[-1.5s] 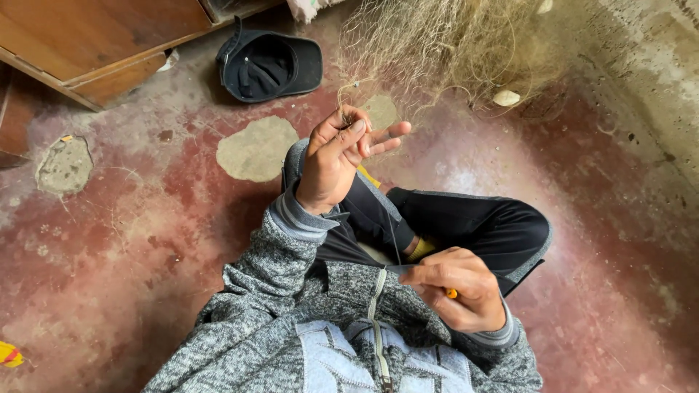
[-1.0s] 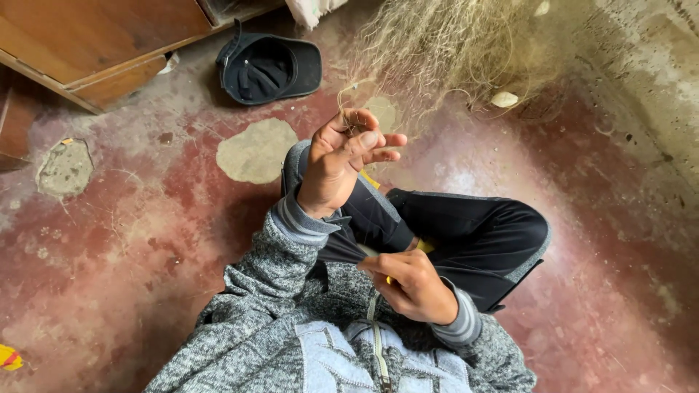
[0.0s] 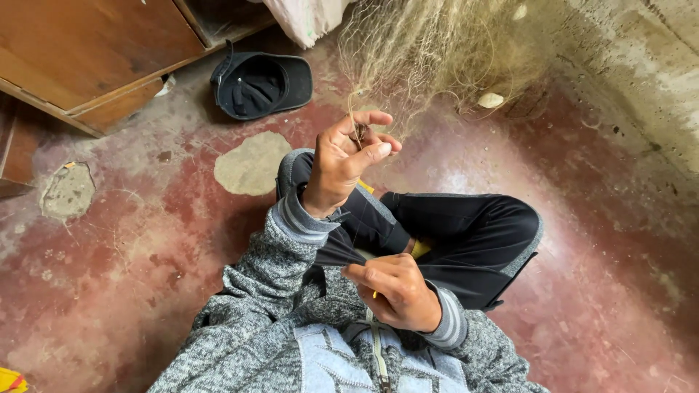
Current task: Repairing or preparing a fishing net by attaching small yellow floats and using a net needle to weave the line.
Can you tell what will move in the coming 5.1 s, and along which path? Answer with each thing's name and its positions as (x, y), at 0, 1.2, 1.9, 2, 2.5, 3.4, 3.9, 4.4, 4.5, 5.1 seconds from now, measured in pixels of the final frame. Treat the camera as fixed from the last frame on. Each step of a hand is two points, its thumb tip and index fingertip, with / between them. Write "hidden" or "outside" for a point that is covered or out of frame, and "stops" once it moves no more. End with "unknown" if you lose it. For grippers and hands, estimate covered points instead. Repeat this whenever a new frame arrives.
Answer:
yellow net needle: (376, 294) (433, 193) (447, 287) (450, 303) (473, 278) stops
pale fishing net with edge line: (442, 52) (428, 40) (396, 24) (396, 23) (410, 27) (423, 25) (426, 22) (422, 25) (424, 25) (434, 38)
left hand: (389, 147)/(389, 120) (352, 139)/(352, 136) (334, 131)/(344, 114) (331, 127)/(342, 112) (333, 122)/(356, 105) (346, 109)/(376, 110) (347, 112)/(383, 111) (342, 116)/(371, 119) (339, 116)/(368, 119) (339, 114)/(363, 121)
right hand: (362, 277)/(345, 270) (412, 183)/(405, 167) (398, 265)/(402, 268) (425, 259)/(419, 254) (534, 194)/(522, 177) (552, 235)/(555, 232) (549, 235)/(557, 231) (545, 237)/(557, 231) (542, 236)/(554, 230) (398, 200)/(404, 169)

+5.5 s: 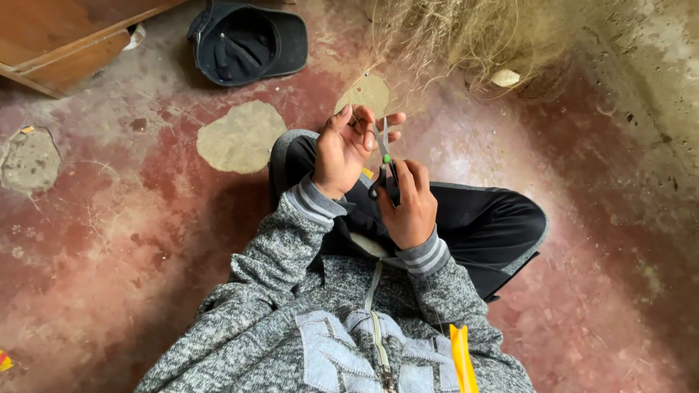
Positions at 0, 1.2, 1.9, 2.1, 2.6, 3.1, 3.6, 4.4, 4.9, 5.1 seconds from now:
scissors with black handles and green pivot: (387, 162) (396, 182) (389, 174) (398, 176) (462, 169) (512, 164) (405, 183) (390, 181) stops
pale fishing net with edge line: (467, 39) (469, 43) (462, 40) (466, 40) outside outside outside outside stops
left hand: (347, 102)/(373, 117) (345, 109)/(372, 125) (342, 115)/(368, 131) (342, 114)/(370, 128) (367, 121)/(408, 101) (398, 121)/(432, 85) (374, 132)/(414, 111) (342, 153)/(378, 162) (337, 155)/(377, 164) (336, 156)/(374, 159)
right hand: (382, 185)/(394, 158) (387, 206)/(401, 179) (382, 199)/(393, 172) (390, 201)/(401, 175) (444, 199)/(459, 167) (497, 206)/(505, 163) (408, 222)/(411, 179) (404, 195)/(399, 169) (403, 196)/(397, 171) (403, 197)/(396, 176)

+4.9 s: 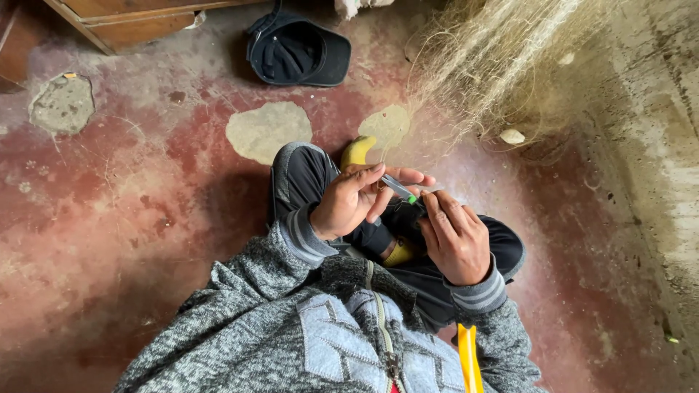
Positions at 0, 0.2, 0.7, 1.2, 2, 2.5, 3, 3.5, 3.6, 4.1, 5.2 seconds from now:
scissors with black handles and green pivot: (412, 200) (411, 200) (426, 197) (418, 200) (408, 205) (410, 207) (427, 211) (572, 250) (540, 239) (404, 234) (536, 229)
pale fishing net with edge line: (502, 63) (503, 64) (503, 64) (502, 68) (501, 76) (505, 79) (510, 78) (510, 75) (509, 77) (495, 78) (491, 84)
left hand: (382, 167)/(413, 182) (381, 167)/(412, 177) (369, 160)/(400, 146) (370, 175)/(404, 163) (366, 181)/(401, 165) (367, 185)/(401, 167) (362, 176)/(398, 161) (356, 164)/(390, 147) (357, 160)/(392, 143) (353, 169)/(384, 148) (337, 163)/(366, 148)
right hand: (421, 213)/(422, 192) (420, 214)/(420, 196) (426, 221)/(435, 193) (417, 223)/(426, 195) (412, 224)/(419, 200) (416, 226)/(421, 201) (426, 229)/(437, 208) (538, 262)/(558, 253) (506, 256)/(529, 240) (392, 262)/(411, 226) (507, 253)/(522, 238)

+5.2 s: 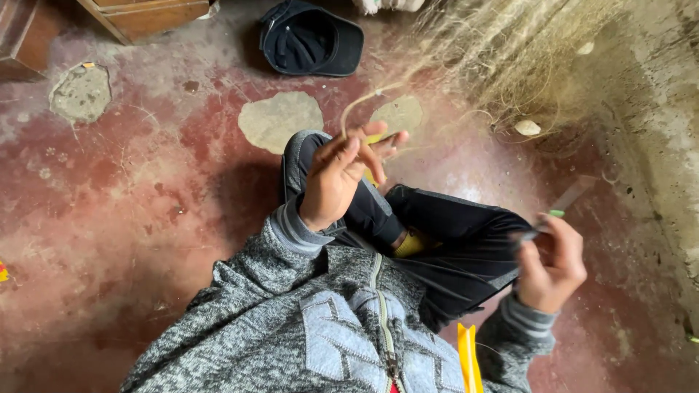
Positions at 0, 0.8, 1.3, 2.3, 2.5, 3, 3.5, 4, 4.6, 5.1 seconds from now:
pale fishing net with edge line: (513, 55) (502, 64) (499, 75) (502, 83) (509, 77) (501, 74) (499, 77) (501, 82) (498, 84) (501, 89)
left hand: (353, 140)/(382, 125) (336, 138)/(353, 136) (346, 159)/(362, 158) (362, 157)/(372, 163) (361, 144)/(373, 147) (368, 150)/(374, 140) (374, 161)/(379, 143) (384, 186)/(393, 146) (373, 160)/(382, 140) (383, 162)/(379, 148)
right hand: (524, 239)/(540, 223) (536, 263)/(549, 262) (408, 177)/(399, 158) (410, 145)/(401, 143) (430, 135)/(421, 132) (440, 141)/(432, 138) (443, 144)/(436, 141) (449, 144)/(441, 140) (448, 145)/(440, 142) (451, 148)/(444, 145)

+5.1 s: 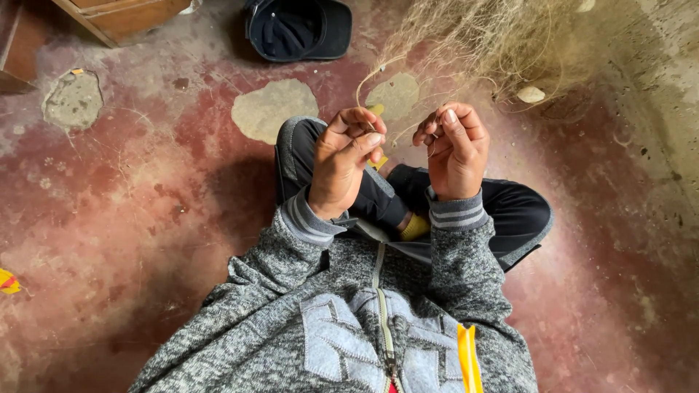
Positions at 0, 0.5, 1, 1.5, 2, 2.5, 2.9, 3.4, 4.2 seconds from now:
yellow net needle: (469, 360) (469, 360) (469, 360) (469, 360) (469, 360) (471, 223) (472, 95) (503, 80) (520, 107)
pale fishing net with edge line: (499, 40) (501, 42) (505, 44) (521, 46) (525, 51) (544, 39) (526, 33) (497, 7) (490, 3)
left hand: (378, 134)/(373, 119) (361, 120)/(379, 108) (379, 127)/(384, 119) (380, 124)/(389, 124) (385, 133)/(394, 135) (406, 134)/(408, 136) (390, 119)/(411, 127) (391, 109)/(396, 107) (374, 103)/(402, 100)
right hand: (449, 114)/(442, 112) (454, 112)/(446, 110) (462, 113)/(454, 110) (469, 110)/(462, 106) (492, 123)/(496, 109) (549, 369)/(517, 352) (476, 92)/(468, 88) (501, 78)/(497, 75) (521, 102)/(514, 99)

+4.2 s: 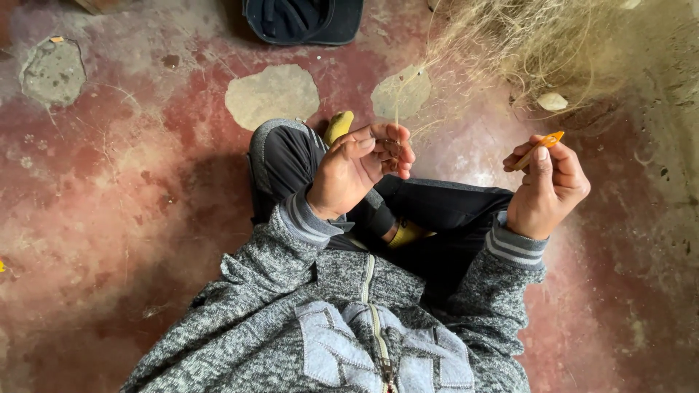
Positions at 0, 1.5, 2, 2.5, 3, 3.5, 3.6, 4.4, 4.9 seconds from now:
yellow net needle: (540, 148) (478, 170) (458, 178) (441, 185) (425, 151) (416, 158) (415, 159) (420, 158) (416, 163)
pale fishing net with edge line: (522, 44) (533, 65) (531, 68) (539, 73) (539, 80) (538, 86) (538, 85) (540, 91) (538, 93)
left hand: (371, 145)/(404, 139) (391, 173)/(404, 150) (394, 166)/(403, 159) (391, 157)/(399, 162) (389, 162)/(394, 169) (390, 168)/(395, 175) (391, 169)/(395, 176) (390, 176)/(400, 183) (384, 178)/(395, 185)
right hand: (541, 147)/(533, 140) (446, 158)/(442, 159) (434, 157)/(430, 161) (458, 191)/(434, 169) (428, 164)/(422, 157) (421, 174)/(417, 169) (419, 174)/(417, 167) (430, 173)/(440, 156) (424, 175)/(422, 172)

